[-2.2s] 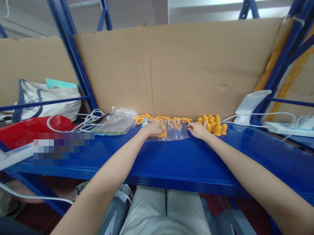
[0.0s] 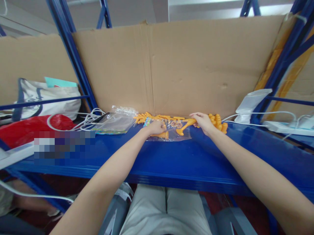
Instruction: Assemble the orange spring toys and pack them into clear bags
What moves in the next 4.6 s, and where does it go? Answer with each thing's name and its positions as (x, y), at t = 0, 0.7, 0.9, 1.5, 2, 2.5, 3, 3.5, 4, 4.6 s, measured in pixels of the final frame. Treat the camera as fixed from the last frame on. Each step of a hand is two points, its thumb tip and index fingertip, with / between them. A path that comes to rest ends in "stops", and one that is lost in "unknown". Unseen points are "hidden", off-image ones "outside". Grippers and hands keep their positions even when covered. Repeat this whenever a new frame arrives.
clear plastic bag with colorful header: (170, 132) (170, 132) (170, 131) (170, 133) (169, 134) (171, 138) (176, 139) stops
orange flared toy handle: (186, 125) (187, 126) (186, 124) (179, 127) (173, 131) (171, 131) (175, 131) (174, 130) (178, 130) (173, 132)
left hand: (163, 129)/(161, 133) (163, 129)/(161, 132) (164, 129)/(161, 132) (165, 128)/(161, 132) (154, 118)/(152, 119) (156, 123)/(156, 120) (161, 129)/(164, 126) (168, 127)/(166, 121) (175, 127)/(173, 120) (177, 129)/(176, 123)
right hand: (191, 117)/(190, 116) (192, 118)/(193, 119) (190, 119)/(192, 119) (184, 124)/(184, 123) (180, 130)/(179, 128) (178, 131)/(175, 129) (177, 129)/(175, 128) (180, 131)/(176, 127) (180, 133)/(174, 125) (179, 131)/(182, 132)

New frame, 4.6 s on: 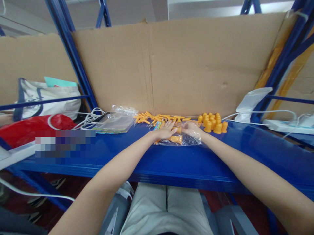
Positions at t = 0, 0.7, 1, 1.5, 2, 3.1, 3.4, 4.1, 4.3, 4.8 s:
clear plastic bag with colorful header: (177, 136) (177, 135) (177, 136) (175, 135) (170, 135) (170, 134) (170, 134) (169, 135) (169, 134) (171, 133)
orange flared toy handle: (194, 122) (194, 122) (194, 122) (195, 124) (188, 125) (190, 113) (194, 116) (179, 126) (177, 126) (176, 126)
left hand: (178, 129)/(176, 122) (175, 134)/(171, 125) (174, 136)/(171, 127) (170, 134)/(169, 128) (166, 133)/(167, 129) (166, 134)/(166, 129) unknown
right hand: (180, 130)/(182, 131) (194, 117)/(192, 120) (199, 120)/(194, 117) (194, 126)/(190, 124) (189, 128)/(183, 125) (190, 117)/(191, 117) (196, 119)/(200, 119) (184, 129)/(184, 130) (181, 128)/(182, 131) (180, 128)/(179, 130)

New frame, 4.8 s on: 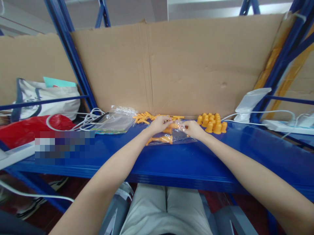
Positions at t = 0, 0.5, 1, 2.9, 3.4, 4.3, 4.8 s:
left hand: (172, 121)/(174, 122) (172, 119)/(174, 119) (167, 118)/(164, 118) (156, 111)/(157, 117) (169, 123)/(170, 121) (170, 128)/(167, 129) (168, 125)/(167, 127)
right hand: (180, 128)/(178, 130) (178, 127)/(177, 126) (179, 129)/(174, 127) (178, 128)/(178, 127) (180, 129)/(180, 126) (184, 119)/(177, 118) (185, 119)/(182, 120)

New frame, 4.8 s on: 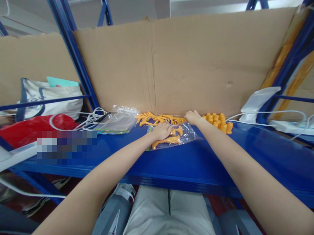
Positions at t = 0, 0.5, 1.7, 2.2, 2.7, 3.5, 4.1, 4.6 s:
orange flared toy handle: (185, 119) (197, 118) (186, 130) (184, 129) (182, 133) (182, 134) (179, 134) (176, 134)
right hand: (188, 119)/(185, 120) (202, 117)/(198, 117) (190, 131)/(186, 130) (188, 130)/(186, 130) (186, 133)/(181, 131) (191, 133)/(194, 133) (183, 130)/(191, 132) (181, 129)/(187, 132)

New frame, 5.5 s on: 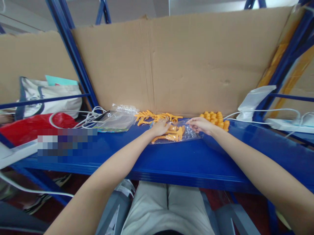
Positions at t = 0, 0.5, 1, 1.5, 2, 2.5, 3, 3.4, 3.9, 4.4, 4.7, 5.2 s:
orange flared toy handle: (175, 119) (175, 119) (173, 119) (180, 119) (188, 107) (202, 117) (197, 115) (200, 126) (187, 127) (184, 129) stops
left hand: (170, 123)/(168, 121) (171, 125)/(168, 122) (171, 125)/(169, 124) (171, 125)/(168, 123) (170, 125)/(168, 124) (170, 124)/(168, 123) (170, 124)/(168, 123) (170, 124)/(168, 124) (170, 118)/(169, 115) (176, 123)/(171, 116) stops
right hand: (185, 123)/(187, 123) (186, 114)/(187, 114) (174, 120)/(170, 118) (180, 125)/(177, 123) (184, 106)/(187, 106) (198, 116)/(200, 115) (197, 121)/(199, 123) (206, 125)/(204, 126) (193, 131)/(191, 132) (188, 131)/(185, 133) (187, 130)/(183, 128) (189, 128)/(191, 130)

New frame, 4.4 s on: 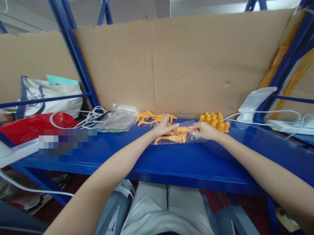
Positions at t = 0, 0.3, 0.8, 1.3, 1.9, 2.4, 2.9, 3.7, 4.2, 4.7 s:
clear plastic bag with colorful header: (177, 133) (177, 134) (175, 133) (175, 132) (171, 133) (170, 133) (170, 134) (169, 133) (170, 134) (173, 135)
orange flared toy handle: (185, 130) (184, 132) (183, 131) (182, 131) (178, 131) (177, 131) (176, 132) (175, 132) (175, 132) hidden
left hand: (177, 124)/(172, 116) (177, 123)/(171, 115) (176, 124)/(172, 116) (176, 125)/(177, 127) (166, 112)/(169, 114) (170, 120)/(173, 120) (171, 128)/(170, 128) (162, 119)/(156, 124) (163, 119)/(159, 124) (169, 127)/(168, 125)
right hand: (189, 132)/(186, 134) (187, 131)/(184, 128) (189, 129)/(192, 131) (189, 129)/(191, 129) (187, 131)/(185, 129) (186, 132)/(185, 131) (185, 132)/(184, 129) (182, 132)/(185, 133) (192, 114)/(189, 129) (189, 127)/(191, 128)

